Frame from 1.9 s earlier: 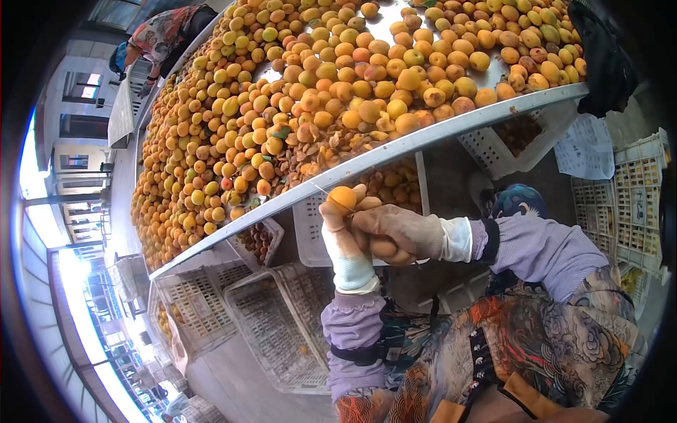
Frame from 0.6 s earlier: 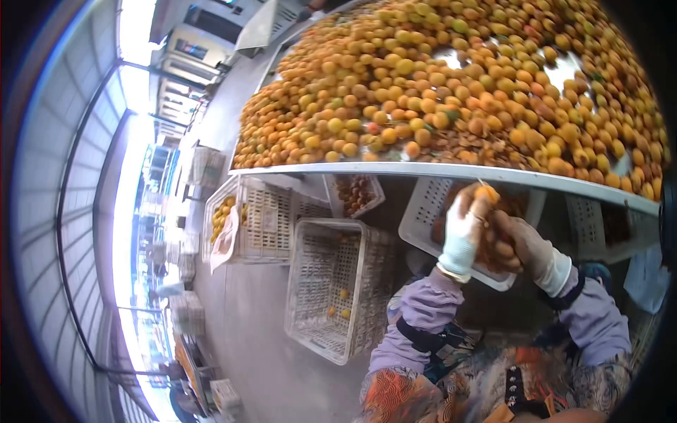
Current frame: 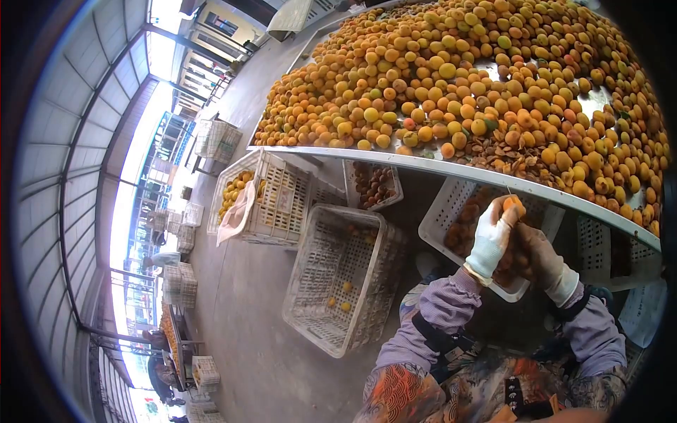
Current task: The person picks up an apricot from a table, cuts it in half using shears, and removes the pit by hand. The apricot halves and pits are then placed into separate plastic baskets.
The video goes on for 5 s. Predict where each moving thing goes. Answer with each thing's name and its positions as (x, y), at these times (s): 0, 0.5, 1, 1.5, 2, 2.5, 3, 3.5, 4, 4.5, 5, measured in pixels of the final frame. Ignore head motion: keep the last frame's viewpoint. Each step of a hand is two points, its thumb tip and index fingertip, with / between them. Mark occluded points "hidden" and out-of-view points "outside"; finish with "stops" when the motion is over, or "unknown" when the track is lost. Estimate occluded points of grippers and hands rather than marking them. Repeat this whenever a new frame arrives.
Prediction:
red-handled curved knife: (514, 198) (514, 201) (502, 202) (499, 205) (502, 227) (535, 206) (584, 180) (587, 185) (551, 218) (574, 193) (569, 191)
orange apricot: (513, 206) (516, 208) (505, 209) (501, 210) (498, 214) (488, 211) (530, 238) (531, 242) (529, 263) (535, 263) (535, 258)
left hand: (515, 209)/(515, 201) (509, 203)/(521, 210) (498, 204)/(508, 211) (493, 205)/(506, 209) (482, 203)/(501, 211) (477, 202)/(490, 202) (518, 209)/(536, 237) (524, 212)/(537, 237) (531, 235)/(539, 252) (531, 228)/(543, 255) (528, 227)/(539, 248)
right hand: (524, 224)/(515, 251) (527, 228)/(523, 259) (512, 232)/(503, 240) (503, 228)/(496, 240) (499, 232)/(493, 237) (530, 212)/(521, 223) (573, 182)/(566, 196) (580, 188)/(571, 200) (536, 230)/(542, 236) (566, 199)/(556, 222) (560, 188)/(552, 207)

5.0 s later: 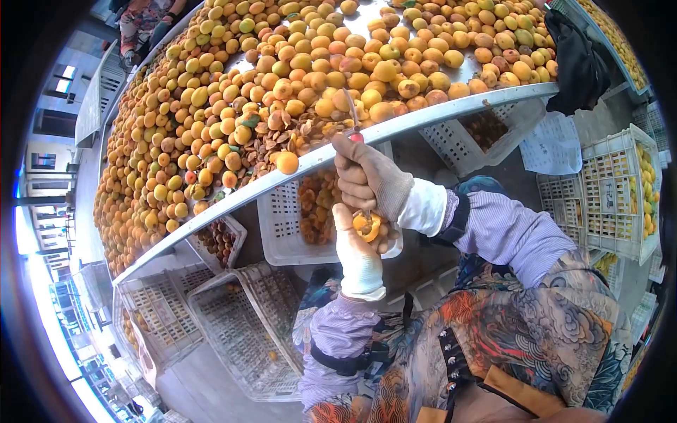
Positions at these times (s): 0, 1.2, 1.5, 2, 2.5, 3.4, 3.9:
red-handled curved knife: (355, 132) (356, 140) (369, 128) (390, 98) (359, 90) (326, 136) (368, 69)
orange apricot: (367, 225) (364, 223) (363, 216) (367, 188) (335, 161) hidden hidden
left hand: (333, 205)/(366, 210) (346, 213)/(339, 195) (343, 208)/(347, 191) (346, 181)/(360, 172) (306, 148)/(333, 153) (322, 181)/(333, 177) (303, 165)/(282, 151)
right hand: (341, 138)/(346, 165) (336, 151)/(343, 172) (349, 130)/(352, 156) (366, 89)/(368, 109) (347, 95)/(340, 98) (326, 161)/(326, 154) (358, 87)/(366, 87)

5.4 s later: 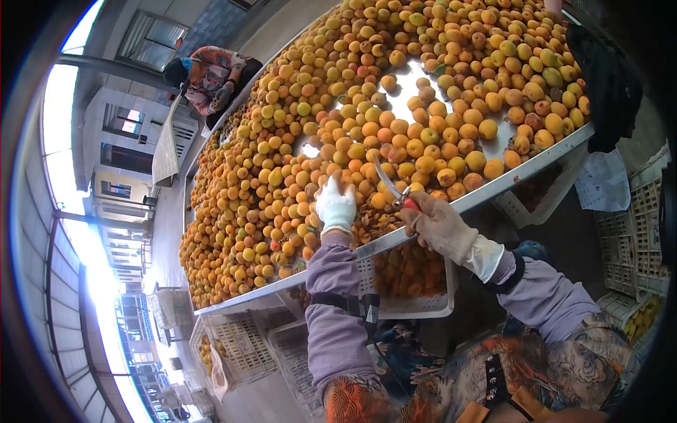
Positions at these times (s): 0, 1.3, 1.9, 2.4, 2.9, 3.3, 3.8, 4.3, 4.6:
red-handled curved knife: (403, 199) (400, 245) (394, 245) (389, 293) (387, 297) (374, 297) (373, 293) stops
yellow-orange apricot: (334, 173) (429, 299) (390, 287) (371, 290) (368, 298) (360, 295) (362, 286) (363, 284) (351, 286)
left hand: (352, 185)/(338, 174) (422, 305)/(429, 285) (392, 296)/(385, 269) (365, 302)/(366, 274) (358, 312)/(368, 279) (357, 308)/(364, 276) (348, 294)/(361, 271) (349, 290)/(366, 273) (344, 291)/(355, 275)
right hand: (402, 211)/(399, 211) (394, 270)/(397, 276) (388, 254)/(395, 265) (395, 301)/(406, 310) (394, 304)/(406, 314) (381, 305)/(395, 319) (378, 297)/(391, 314) (374, 296)/(387, 316) (372, 302)/(377, 306)

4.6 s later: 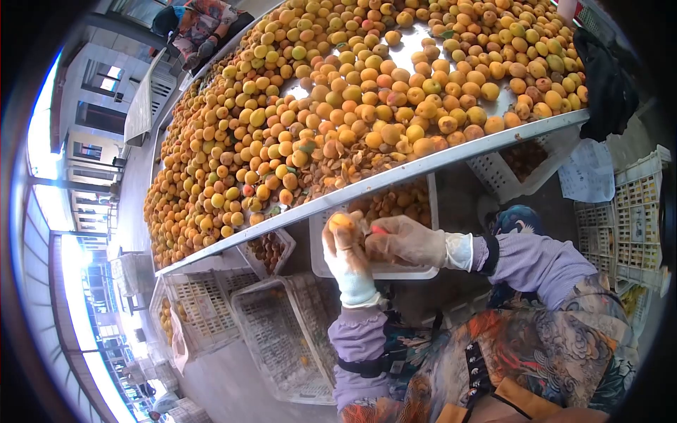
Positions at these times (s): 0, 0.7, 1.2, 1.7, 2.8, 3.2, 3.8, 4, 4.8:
red-handled curved knife: (370, 228) (376, 194) (372, 206) (378, 180) (504, 83) (516, 83) (478, 95) (448, 120) (378, 206)
yellow-orange apricot: (342, 224) (364, 225) (366, 230) (379, 208) hidden hidden hidden hidden hidden
brownish-orange apricot: hidden hidden hidden hidden hidden hidden hidden (383, 121) (357, 201)
left hand: (335, 227)/(346, 213) (342, 231)/(344, 208) (377, 232)/(368, 221) (357, 226)/(358, 219) (443, 147)/(439, 135) (399, 130)/(393, 117) (415, 121)/(403, 106) (375, 118)/(369, 105) (352, 217)/(339, 185)
right hand: (370, 238)/(372, 248) (378, 212)/(381, 230) (372, 221)/(375, 225) (376, 195)/(379, 199) (502, 81)/(479, 92) (515, 82)/(492, 90) (474, 99)/(462, 109) (454, 127)/(444, 136) (390, 208)/(388, 236)

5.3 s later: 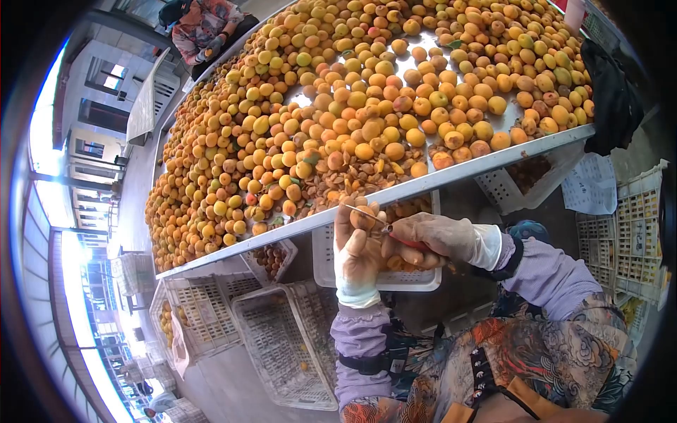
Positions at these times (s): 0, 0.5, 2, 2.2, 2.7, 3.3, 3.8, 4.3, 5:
red-handled curved knife: (386, 225) (386, 224) (387, 229) (389, 227) (388, 229) (385, 233) (377, 237) (380, 235) (373, 240)
brownish-orange apricot: (363, 217) (371, 215) (375, 216) (377, 216) (378, 221) (372, 223) (367, 226) (372, 225) (363, 229)
left hand: (359, 233)/(347, 201) (370, 230)/(355, 201) (369, 222)/(376, 207) (367, 222)/(382, 208) (364, 221)/(388, 217) (358, 220)/(379, 214) (351, 227)/(375, 217) (359, 226)/(379, 221) (346, 233)/(371, 223)
right hand: (396, 227)/(407, 254) (394, 223)/(395, 258) (393, 228)/(403, 258) (395, 225)/(403, 253) (395, 232)/(398, 259) (392, 237)/(397, 258) (385, 240)/(387, 260) (387, 239)/(390, 260) (382, 247)/(382, 269)

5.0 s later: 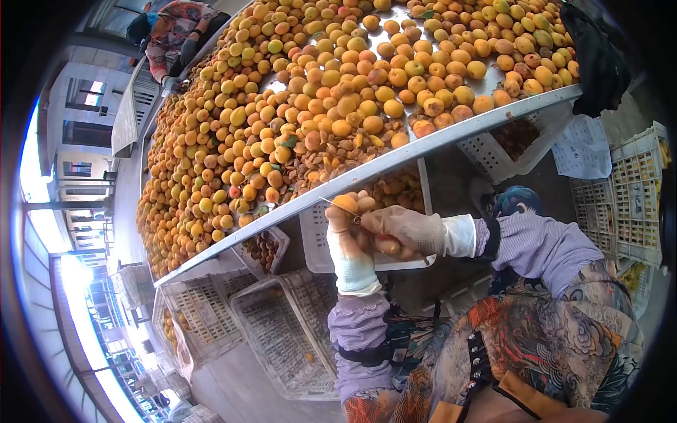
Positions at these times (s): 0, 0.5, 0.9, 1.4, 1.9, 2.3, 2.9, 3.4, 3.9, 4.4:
red-handled curved knife: (357, 217) (359, 212) (363, 212) (359, 216) (370, 169) (368, 184) (356, 186) (358, 181) (351, 181) (350, 183)
brownish-orange apricot: (345, 205) (347, 201) (356, 203) (353, 207) (340, 217) (371, 215) (363, 219) stops
left hand: (326, 211)/(352, 199) (340, 207)/(350, 196) (338, 207)/(357, 196) (336, 207)/(355, 201) (332, 223)/(342, 212) (389, 214)/(373, 220) (372, 215)/(360, 206) (359, 213)/(366, 212) (362, 211)/(355, 200) (331, 210)/(360, 200)
right hand: (366, 223)/(370, 247) (370, 218)/(372, 238) (372, 215)/(380, 236) (369, 219)/(373, 243) (375, 184)/(375, 202) (365, 192)/(359, 198) (356, 198)/(360, 212) (360, 194)/(363, 199) (349, 196)/(349, 202) (353, 196)/(357, 201)

